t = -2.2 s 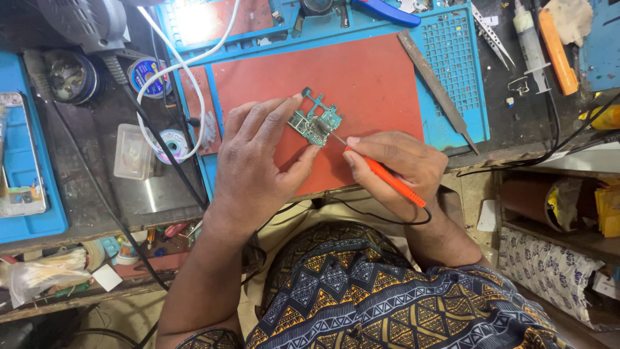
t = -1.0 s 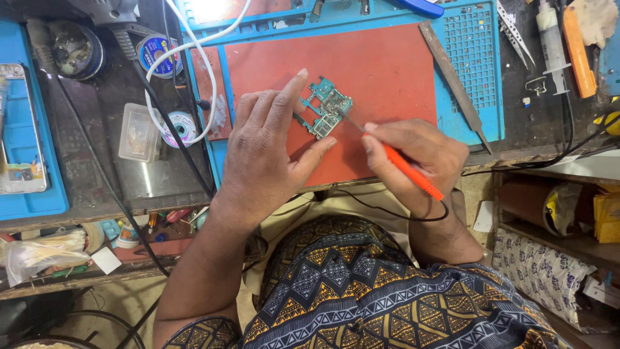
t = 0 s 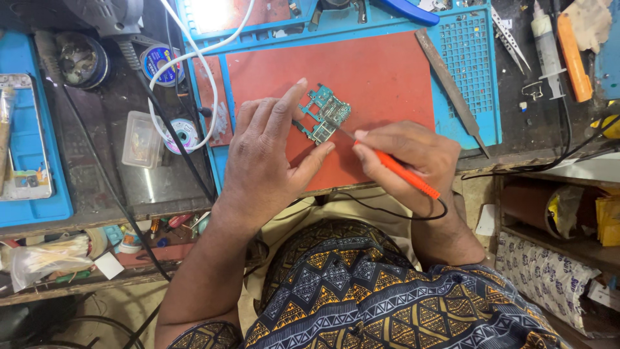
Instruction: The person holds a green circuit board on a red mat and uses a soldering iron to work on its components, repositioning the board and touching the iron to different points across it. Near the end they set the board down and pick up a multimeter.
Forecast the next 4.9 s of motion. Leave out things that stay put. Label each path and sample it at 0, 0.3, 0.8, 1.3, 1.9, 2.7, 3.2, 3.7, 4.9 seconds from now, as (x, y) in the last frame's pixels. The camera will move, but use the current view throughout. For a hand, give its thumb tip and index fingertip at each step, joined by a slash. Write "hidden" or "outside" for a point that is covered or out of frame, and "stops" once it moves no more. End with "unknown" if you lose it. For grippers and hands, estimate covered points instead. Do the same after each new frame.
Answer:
orange-handled soldering iron: (390, 164) (398, 153) (387, 158) (388, 157) (386, 159) (390, 155) (385, 159) (395, 150) (410, 154)
right hand: (363, 149)/(363, 135) (369, 133)/(373, 119) (359, 144)/(360, 129) (360, 144)/(361, 129) (356, 145)/(357, 129) (357, 145)/(358, 127) (361, 140)/(361, 125) (363, 135)/(365, 122) (380, 136)/(383, 120)

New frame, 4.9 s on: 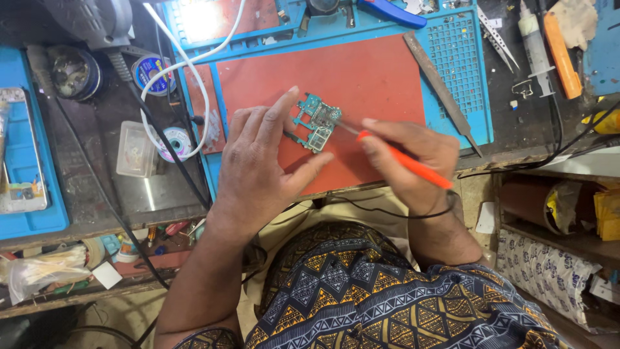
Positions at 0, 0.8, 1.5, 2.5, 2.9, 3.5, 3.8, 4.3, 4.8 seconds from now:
green circuit board: (315, 122) (311, 139) (302, 132) (307, 130) (307, 130) (306, 130) (303, 146) (302, 147) (298, 143)
orange-handled soldering iron: (399, 156) (426, 151) (362, 177) (364, 178) (363, 178) (383, 165) (386, 166) (374, 172) (370, 179)
left hand: (324, 157)/(294, 87) (323, 171)/(264, 84) (313, 166)/(253, 79) (315, 165)/(261, 81) (315, 164)/(261, 81) (311, 162)/(263, 81) (285, 168)/(269, 91) (318, 177)/(272, 88) (303, 173)/(271, 91)
right hand: (369, 140)/(371, 124) (422, 131)/(405, 131) (338, 161)/(341, 147) (341, 169)/(339, 159) (344, 170)/(339, 160) (358, 156)/(362, 144) (366, 163)/(369, 148) (360, 176)/(358, 158) (353, 167)/(356, 156)

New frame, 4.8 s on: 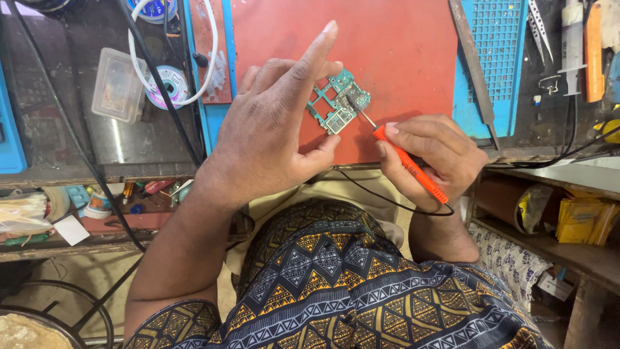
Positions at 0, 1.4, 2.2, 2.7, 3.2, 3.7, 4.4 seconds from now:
green circuit board: (338, 101) (345, 98) (347, 98) (356, 96) (368, 97) (370, 97) (364, 99)
orange-handled soldering iron: (402, 156) (401, 156) (403, 158) (417, 150) (420, 157) stops
left hand: (330, 139)/(327, 23) (333, 138)/(332, 16) (335, 137)/(334, 15) (339, 136)/(343, 13) (348, 137)/(356, 12) (350, 139)/(359, 16) (345, 140)/(353, 16)
right hand: (383, 141)/(392, 129) (383, 136)/(392, 123) (384, 136)/(394, 125) (392, 141)/(401, 129) (402, 142)/(414, 129) (401, 145)/(412, 129) (400, 145)/(408, 130)

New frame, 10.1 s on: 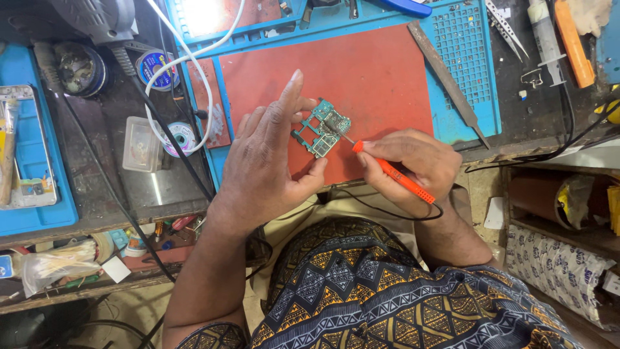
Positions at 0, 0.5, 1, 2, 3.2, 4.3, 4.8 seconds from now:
orange-handled soldering iron: (385, 166) (388, 162) (383, 169) (402, 165) (376, 167) (376, 171) (371, 171)
left hand: (320, 161)/(294, 72) (319, 161)/(295, 72) (320, 162)/(295, 72) (335, 161)/(286, 68) (332, 165)/(280, 74) (326, 161)/(276, 72) (326, 167)/(272, 75)
right hand: (366, 151)/(373, 144) (365, 152)/(373, 143) (365, 159)/(371, 147) (381, 156)/(385, 140) (356, 161)/(356, 147) (356, 160)/(358, 150) (353, 160)/(351, 149)

